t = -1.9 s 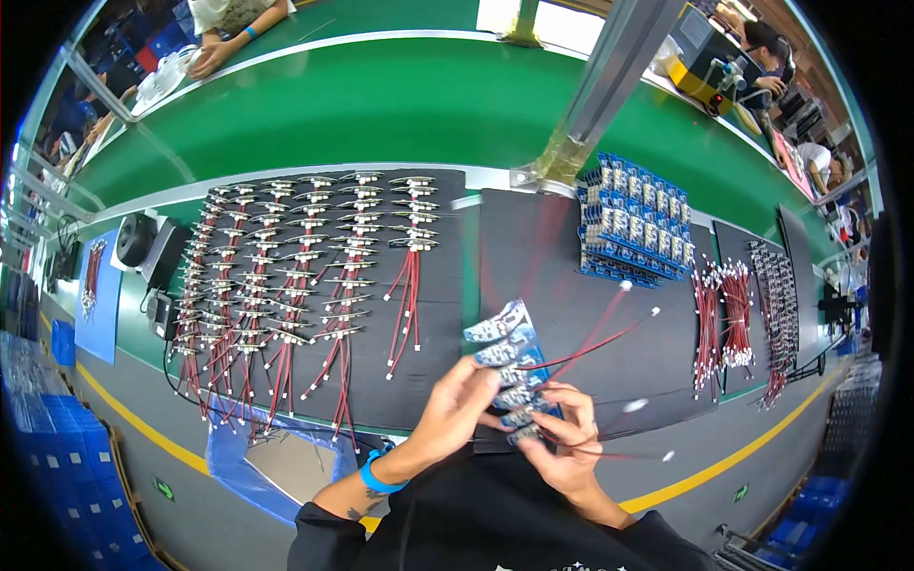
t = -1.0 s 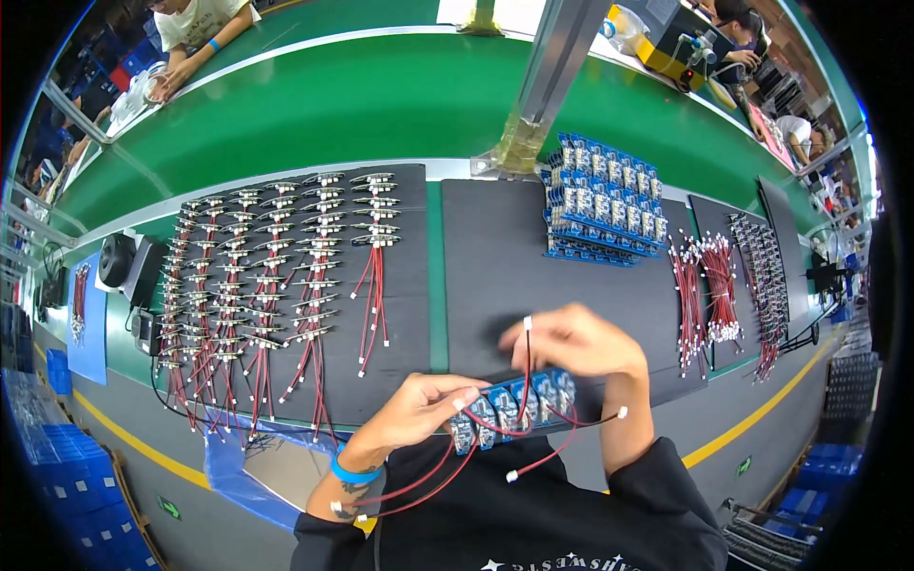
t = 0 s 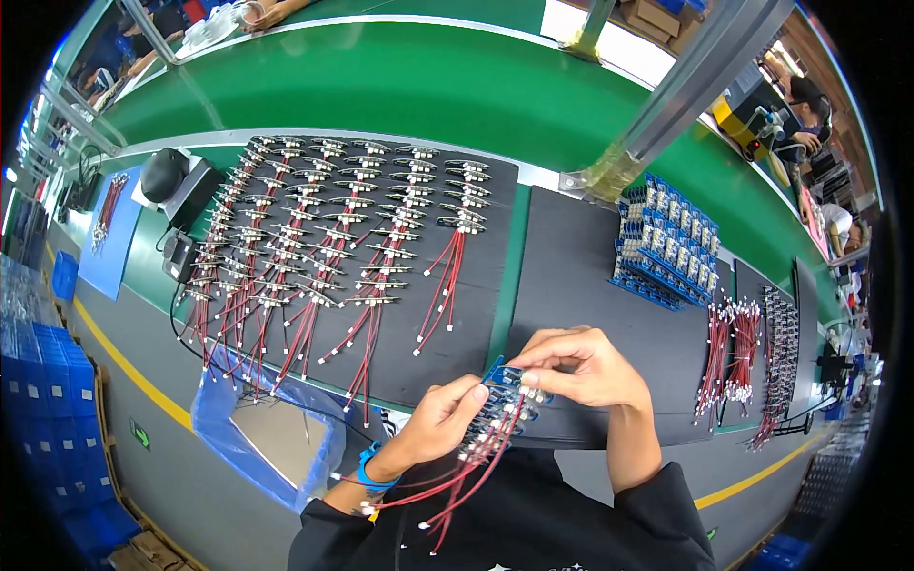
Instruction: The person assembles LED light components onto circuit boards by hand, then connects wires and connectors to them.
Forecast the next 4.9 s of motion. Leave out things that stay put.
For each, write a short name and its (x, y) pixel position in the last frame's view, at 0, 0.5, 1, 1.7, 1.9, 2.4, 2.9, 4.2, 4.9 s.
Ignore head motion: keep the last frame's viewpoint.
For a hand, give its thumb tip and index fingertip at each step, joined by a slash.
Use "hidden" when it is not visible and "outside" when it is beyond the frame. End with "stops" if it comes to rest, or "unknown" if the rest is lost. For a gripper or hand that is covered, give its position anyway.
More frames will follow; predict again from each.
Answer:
blue circuit board with red wire: (524, 384) (497, 342) (454, 235) stops
blue circuit board with red wire: (513, 398) (444, 385) (336, 380) (434, 357) (451, 359) (470, 308) (456, 245) (452, 252) (452, 252)
blue circuit board with red wire: (503, 413) (442, 405) (345, 403) (439, 383) (451, 382) (418, 382) (331, 393) (471, 322) (444, 268)
blue circuit board with red wire: (493, 427) (440, 425) (355, 426) (437, 406) (446, 404) (416, 409) (345, 414) (432, 405) (333, 399)
blue circuit board with red wire: (484, 440) (439, 445) (368, 446) (437, 424) (444, 423) (416, 432) (357, 433) (433, 424) (335, 418)
blue circuit board with red wire: (476, 453) (437, 464) (379, 466) (437, 441) (441, 439) (416, 451) (366, 449) (431, 443) (336, 437)
thin blue circuit panel edge strip: (491, 374) hidden hidden (394, 348) (419, 344) (387, 333) (277, 361) (397, 334) (303, 351)
left hand: (484, 391)/(485, 401) (411, 367)/(439, 387) (306, 382)/(335, 376) (415, 375)/(428, 363) (417, 378)/(440, 373) (383, 362)/(418, 376) (283, 388)/(315, 377) (397, 383)/(435, 387) (301, 389)/(319, 385)
right hand: (527, 372)/(514, 362) (510, 342)/(500, 335) (466, 241)/(469, 233) (450, 314)/(444, 300) (461, 351)/(449, 343) (482, 306)/(477, 300) (467, 258)/(462, 246) (492, 323)/(492, 318) (464, 270)/(466, 266)

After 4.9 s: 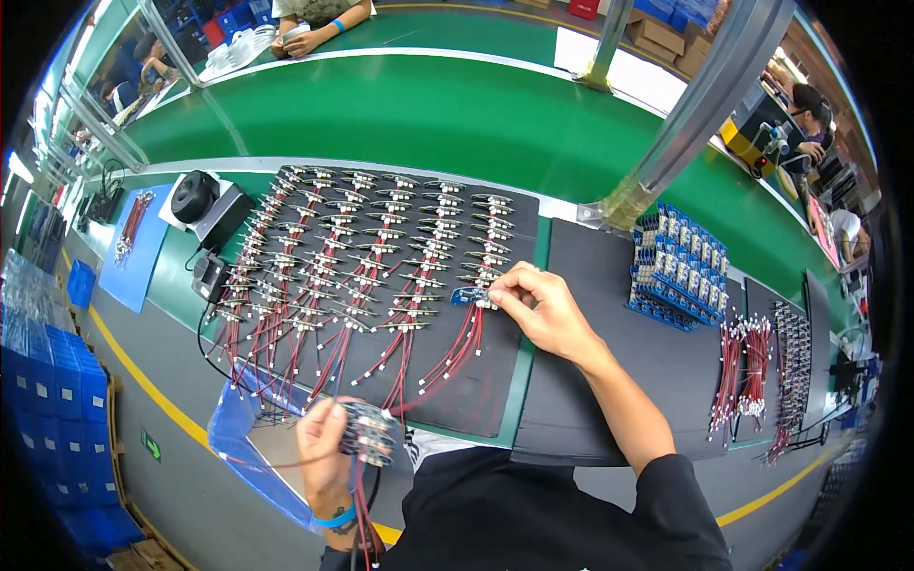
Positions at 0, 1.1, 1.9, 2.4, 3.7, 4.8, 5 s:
blue circuit board with red wire: (367, 417) (430, 412) (471, 321) (478, 312) stops
blue circuit board with red wire: (368, 435) (424, 437) (334, 396) (431, 402) (477, 320) stops
blue circuit board with red wire: (368, 453) (429, 455) (343, 417) (436, 420) (423, 422) (468, 451) (466, 452)
thin blue circuit panel edge strip: (340, 371) (397, 362) (274, 346) (378, 355) (346, 358) (454, 373) (448, 380)
left hand: (336, 407)/(354, 403) (407, 420)/(421, 417) (311, 404)/(320, 382) (397, 402)/(411, 396) (385, 425)/(411, 417) (448, 461)/(451, 478) (443, 460)/(451, 480)
right hand: (494, 299)/(495, 295) (463, 408)/(461, 407) (489, 321)/(488, 315) (475, 361)/(472, 348) (488, 327)/(493, 310) (492, 447)/(474, 440) (488, 448)/(468, 441)

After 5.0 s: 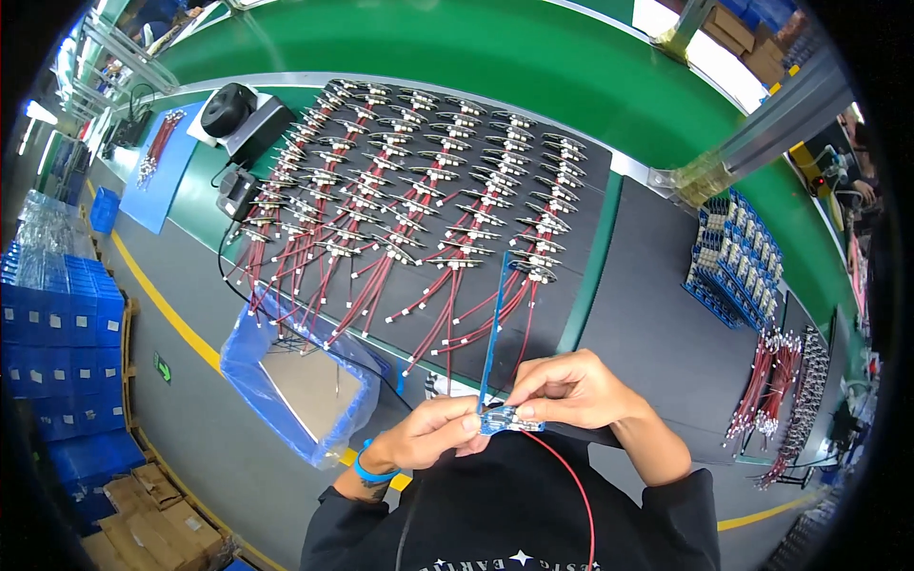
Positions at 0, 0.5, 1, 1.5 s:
blue circuit board with red wire: (510, 418) (534, 300) (523, 280) (517, 299)
thin blue circuit panel edge strip: (494, 330) (326, 289) (294, 292) (252, 400)
left hand: (477, 420)/(480, 442) (340, 359)/(359, 389) (318, 353)/(341, 378) (294, 404)/(314, 406)
right hand: (527, 412)/(506, 402) (553, 305)/(553, 295) (537, 297)/(544, 285) outside

